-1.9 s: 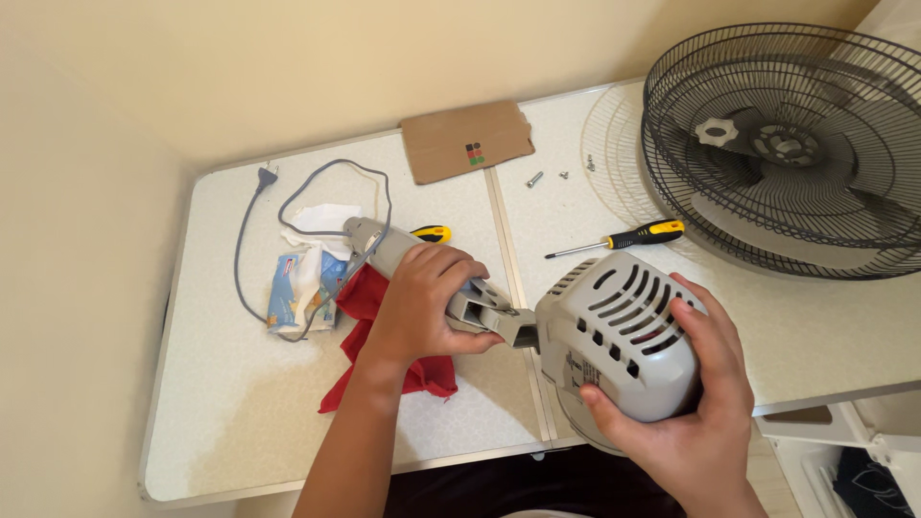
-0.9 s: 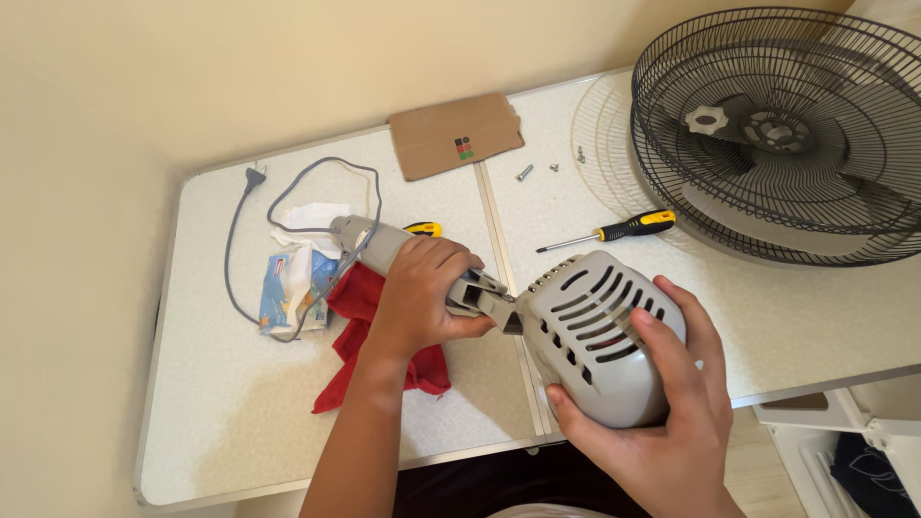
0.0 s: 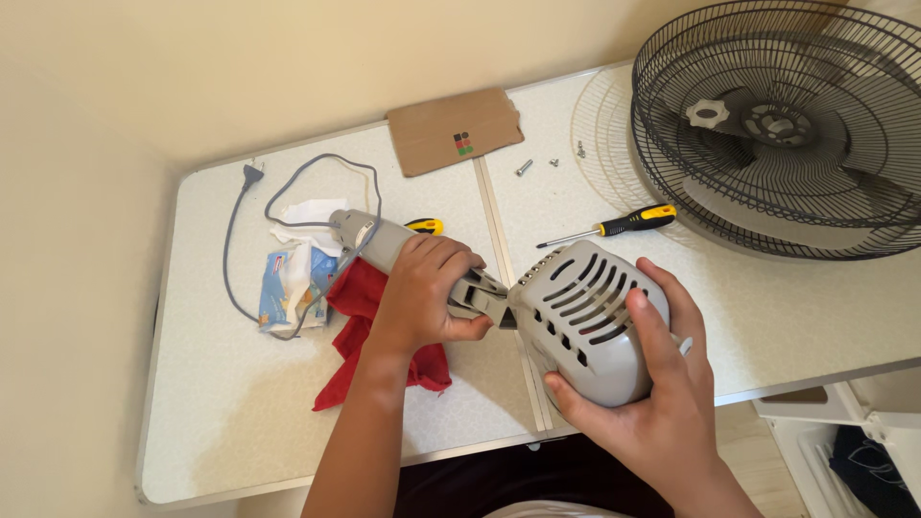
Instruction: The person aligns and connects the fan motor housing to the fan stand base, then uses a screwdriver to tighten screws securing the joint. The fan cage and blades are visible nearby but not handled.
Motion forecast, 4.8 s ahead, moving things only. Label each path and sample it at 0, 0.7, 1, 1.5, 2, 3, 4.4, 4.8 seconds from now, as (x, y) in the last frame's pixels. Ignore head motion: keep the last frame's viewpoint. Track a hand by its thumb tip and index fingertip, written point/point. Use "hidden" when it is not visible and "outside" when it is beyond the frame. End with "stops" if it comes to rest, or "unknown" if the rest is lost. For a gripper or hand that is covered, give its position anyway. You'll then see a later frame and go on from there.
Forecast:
gray fan motor housing: (587, 324) (600, 314) (604, 314) (616, 309) (625, 311) (635, 310) stops
gray fan stand column with power cord: (410, 259) (416, 255) (418, 249) (432, 236) (437, 234) (436, 231) (436, 237) (444, 235)
left hand: (492, 322)/(476, 270) (496, 322)/(487, 264) (484, 307)/(491, 256) (494, 296)/(488, 245) (495, 277)/(493, 239) (504, 265)/(495, 237) (501, 272)/(501, 241) (505, 270)/(505, 243)
right hand: (550, 379)/(628, 287) (561, 366)/(626, 286) (563, 361)/(631, 287) (575, 346)/(656, 275) (583, 346)/(670, 281) (588, 341)/(685, 283) (596, 345)/(681, 259) (595, 341)/(679, 267)

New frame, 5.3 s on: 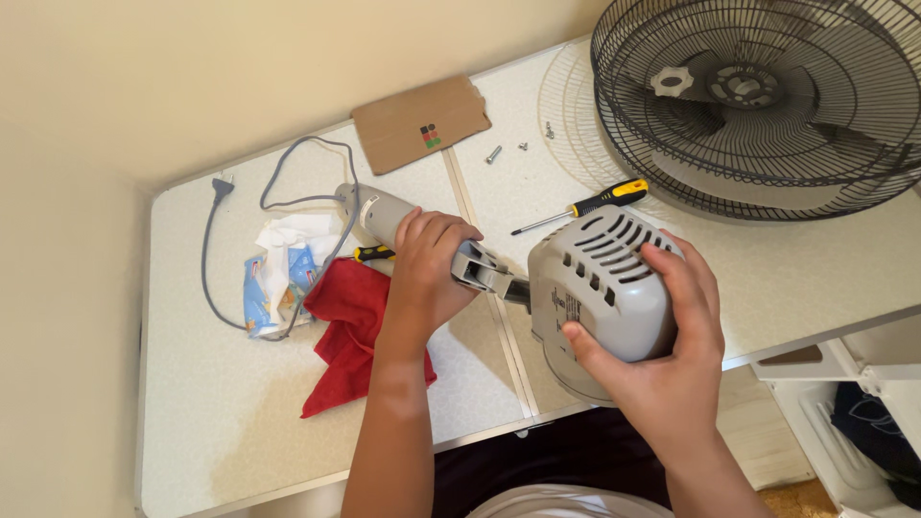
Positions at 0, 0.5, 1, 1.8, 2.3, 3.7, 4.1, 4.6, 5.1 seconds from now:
right hand: (573, 331)/(645, 248) (571, 336)/(647, 259) (580, 339)/(660, 263) (579, 338)/(662, 273) (577, 335)/(654, 267) (567, 328)/(657, 270) (567, 329)/(657, 271) (568, 328)/(655, 272) (568, 326)/(650, 269)

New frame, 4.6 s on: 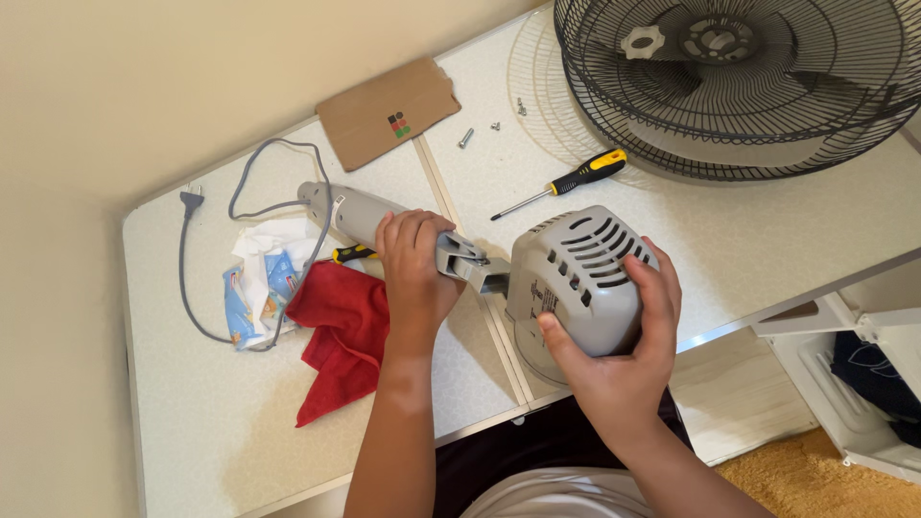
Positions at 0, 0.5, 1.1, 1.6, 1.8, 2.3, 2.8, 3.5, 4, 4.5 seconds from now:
gray fan motor housing: (578, 288) (579, 287) (579, 285) (567, 283) (566, 284) (568, 272) (579, 258) (583, 244) stops
gray fan stand column with power cord: (386, 226) (387, 227) (386, 233) (388, 233) (389, 231) (385, 242) (382, 256) stops
left hand: (457, 256)/(450, 229) (459, 258)/(453, 232) (457, 263)/(452, 232) (461, 264)/(459, 238) (461, 262)/(460, 239) (464, 277)/(470, 242) (471, 288)/(486, 245) (474, 286)/(479, 240) (481, 288)/(480, 237) (483, 290)/(485, 239)
right hand: (547, 321)/(628, 257) (547, 318)/(623, 253) (547, 315)/(624, 252) (539, 316)/(607, 246) (537, 319)/(603, 244) (563, 284)/(614, 207) (591, 239)/(611, 188) (588, 211)/(603, 188) (585, 205)/(599, 188) (582, 203)/(596, 182)

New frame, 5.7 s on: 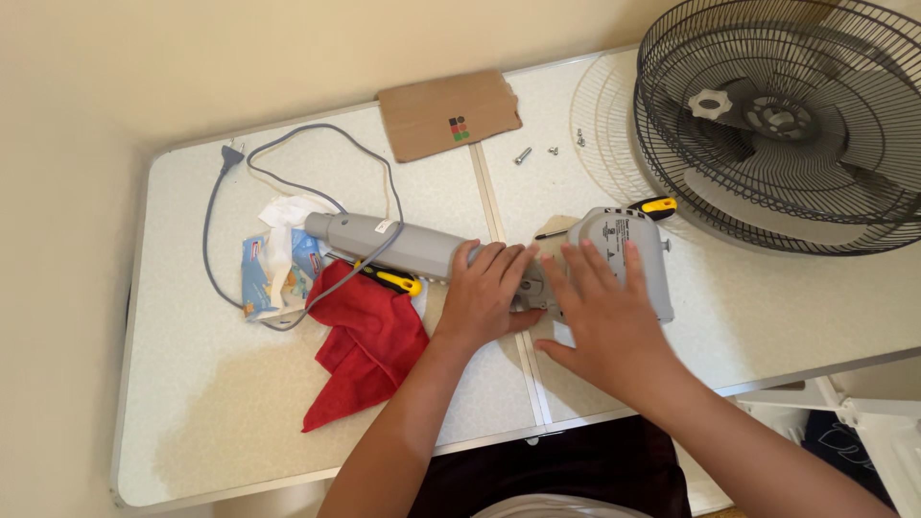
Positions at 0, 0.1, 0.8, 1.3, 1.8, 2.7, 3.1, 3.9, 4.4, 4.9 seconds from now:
gray fan motor housing: (623, 262) (622, 262) (620, 265) (619, 260) (617, 257) (617, 257) (619, 257) (616, 257) (604, 256) (582, 265)
red cloth: (364, 341) (364, 341) (364, 341) (364, 341) (364, 341) (364, 341) (364, 341) (364, 341) (364, 341) (336, 377)
left hand: (539, 316)/(534, 246) (537, 316)/(530, 239) (496, 293)/(505, 244) (498, 295)/(505, 250) (502, 291)/(504, 247) (505, 294)/(505, 241) (508, 293)/(503, 239) (509, 295)/(500, 239) (509, 304)/(500, 244) (384, 354)/(385, 324)
right hand: (538, 344)/(543, 252) (550, 342)/(544, 250) (558, 291)/(546, 249) (561, 300)/(544, 250) (559, 302)/(545, 249) (556, 299)/(543, 248) (556, 300)/(542, 247) (552, 315)/(529, 239) (534, 313)/(522, 252) (486, 347)/(481, 322)

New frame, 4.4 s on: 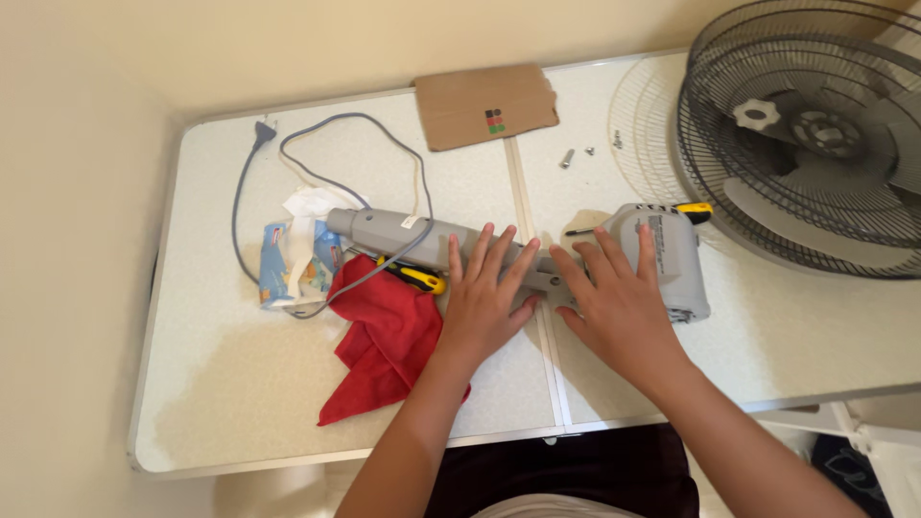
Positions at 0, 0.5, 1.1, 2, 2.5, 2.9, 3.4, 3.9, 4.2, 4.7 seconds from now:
red cloth: (386, 337) (355, 359) (332, 369) (315, 375) stops
long silver bolt: (567, 158) (567, 158) (567, 158) (567, 158) (558, 168) (552, 176) (573, 282) (567, 319) (578, 320) (583, 327)
left hand: (536, 301)/(535, 241) (405, 340)/(409, 311) (422, 343)/(425, 320) (487, 300)/(499, 284) (484, 299)/(495, 284) (487, 299)/(497, 285) (410, 321)/(412, 301) (371, 295)/(348, 272) (368, 282)/(365, 269) (405, 318)/(406, 316)
right hand: (563, 313)/(558, 250) (512, 343)/(510, 317) (516, 343)/(517, 314) (582, 195)/(572, 166) (585, 191)/(580, 187) (563, 193)/(547, 182) (588, 292)/(589, 250) (583, 322)/(583, 282) (589, 322)/(589, 285) (589, 331)/(585, 296)

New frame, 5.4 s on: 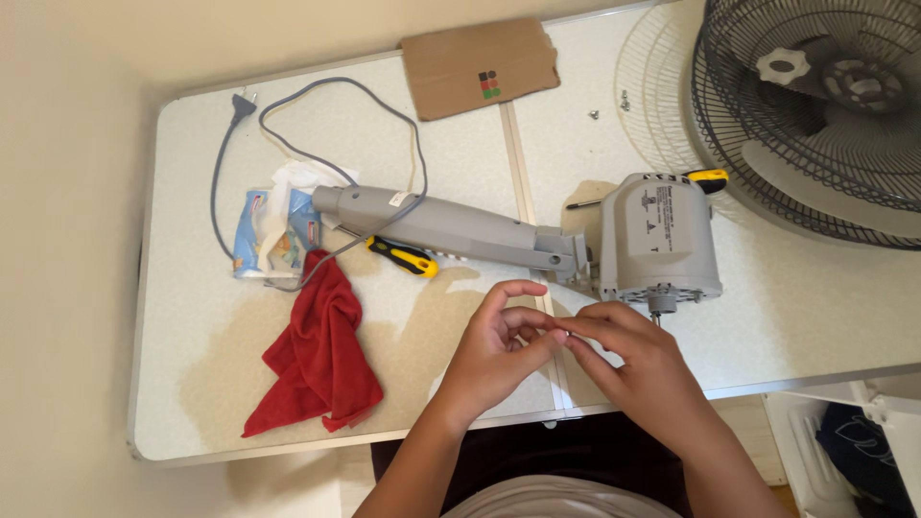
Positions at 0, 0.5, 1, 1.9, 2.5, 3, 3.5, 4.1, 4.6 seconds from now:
gray fan motor housing: (659, 237) (659, 237) (659, 237) (659, 237) (659, 237) (657, 236) (659, 238) (676, 286) (641, 315)
gray fan stand column with power cord: (442, 229) (442, 229) (442, 220) (436, 225) (434, 221) (434, 225) (443, 227) (439, 243) (418, 234)
long silver bolt: (567, 334) (609, 309) (614, 306) (651, 290) hidden hidden hidden hidden hidden
left hand: (563, 338)/(548, 291) (542, 273)/(571, 212) (540, 273)/(564, 224) (550, 270)/(564, 218) (549, 262)/(556, 230) (496, 279)/(507, 229) (510, 268)/(514, 214) (502, 271)/(503, 242) (495, 258)/(491, 267)
right hand: (570, 343)/(557, 316) (606, 325)/(608, 303) (610, 323)/(615, 301) (651, 303)/(650, 286) (782, 258)/(761, 258) (678, 233)/(675, 258) (667, 261)/(674, 232) (657, 357)/(707, 274) (665, 340)/(698, 318)

